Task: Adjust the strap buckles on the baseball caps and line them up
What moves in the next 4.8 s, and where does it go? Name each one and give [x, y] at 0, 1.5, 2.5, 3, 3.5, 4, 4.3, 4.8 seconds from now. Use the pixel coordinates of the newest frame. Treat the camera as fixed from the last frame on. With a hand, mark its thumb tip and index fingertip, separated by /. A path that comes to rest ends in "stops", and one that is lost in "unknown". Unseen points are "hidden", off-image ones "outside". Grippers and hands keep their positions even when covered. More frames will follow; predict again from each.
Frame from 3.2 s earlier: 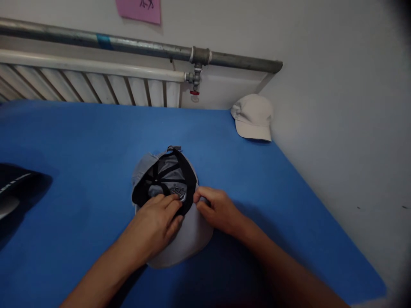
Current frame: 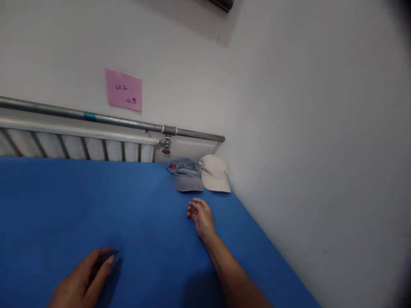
dark navy baseball cap: hidden [147, 260] [109, 289] [122, 291] [124, 293] [122, 288] [119, 291] outside
left hand: [112, 253]/[112, 250] [76, 253]/[86, 238] [78, 278]/[89, 262] outside outside outside outside outside
right hand: [193, 200]/[194, 200] [174, 237]/[173, 238] [170, 278]/[159, 285] [176, 249]/[173, 255] [167, 264]/[162, 246] outside outside [157, 286]/[156, 282]

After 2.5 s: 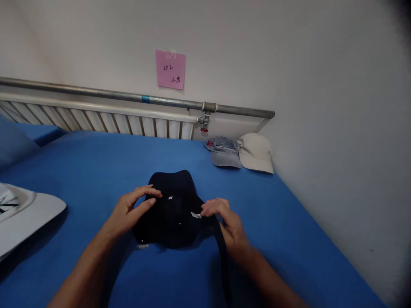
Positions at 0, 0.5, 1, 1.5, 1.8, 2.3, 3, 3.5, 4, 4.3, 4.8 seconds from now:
dark navy baseball cap: [175, 210] [182, 214] [183, 216] [181, 213] [180, 214] [181, 224] stops
left hand: [156, 201]/[160, 195] [154, 248]/[168, 229] [169, 236]/[175, 240] [173, 223]/[175, 229] [176, 223]/[180, 227] [176, 227]/[174, 235] [176, 233]/[178, 234] [176, 229]/[176, 234] [177, 230]/[176, 236] [181, 231]/[179, 239] [183, 232]/[179, 240]
right hand: [214, 218]/[206, 218] [217, 203]/[214, 206] [210, 211]/[205, 198] [187, 252]/[178, 253] [181, 266]/[177, 268] [205, 217]/[204, 215] [189, 226]/[188, 229] [188, 234]/[189, 239] [188, 237]/[188, 241] [187, 237]/[187, 242] [190, 240]/[190, 231]

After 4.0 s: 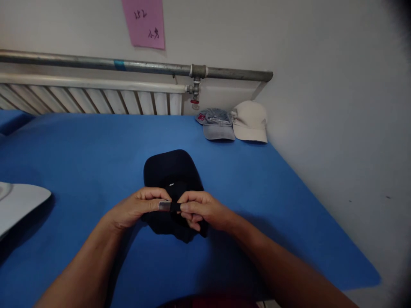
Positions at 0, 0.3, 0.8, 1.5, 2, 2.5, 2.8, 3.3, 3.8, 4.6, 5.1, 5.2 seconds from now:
left hand: [169, 203]/[169, 208] [172, 204]/[172, 211] [174, 204]/[172, 212] [174, 207]/[169, 214] [176, 209]/[170, 214] [176, 210]/[167, 215] [175, 211]/[169, 216] [159, 180]/[171, 202] [173, 211]/[166, 219] [172, 213]/[174, 214] [158, 213]/[169, 202] [161, 211]/[169, 201]
right hand: [180, 208]/[180, 212] [179, 208]/[179, 212] [182, 211]/[182, 203] [183, 213]/[181, 203] [181, 209]/[182, 203] [182, 213]/[182, 203] [181, 213]/[179, 205] [178, 211]/[176, 208] [177, 212]/[175, 207] [176, 205]/[185, 216] [178, 200]/[183, 211] [179, 199]/[183, 210]

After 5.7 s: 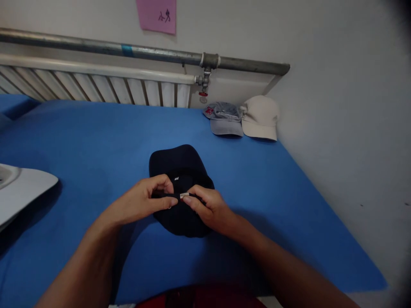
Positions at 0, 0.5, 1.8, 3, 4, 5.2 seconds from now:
left hand: [177, 200]/[171, 198] [177, 199]/[171, 200] [176, 200]/[170, 207] [178, 206]/[172, 212] [177, 197]/[183, 186] [185, 195]/[184, 185]
right hand: [186, 196]/[186, 203] [185, 197]/[184, 202] [181, 209]/[176, 200] [184, 208]/[178, 202] [190, 197]/[189, 199] [194, 199]/[191, 204]

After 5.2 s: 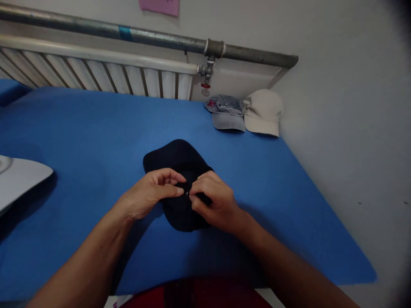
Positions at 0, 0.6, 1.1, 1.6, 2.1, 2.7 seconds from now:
left hand: [185, 190]/[185, 180] [183, 188]/[181, 178] [183, 189]/[182, 180] [181, 190]/[180, 183] [180, 194]/[181, 187] [184, 201]/[189, 202]
right hand: [195, 194]/[191, 199] [194, 194]/[191, 192] [189, 197]/[188, 195] [195, 197]/[189, 184] [188, 202]/[188, 197] [199, 198]/[199, 193]

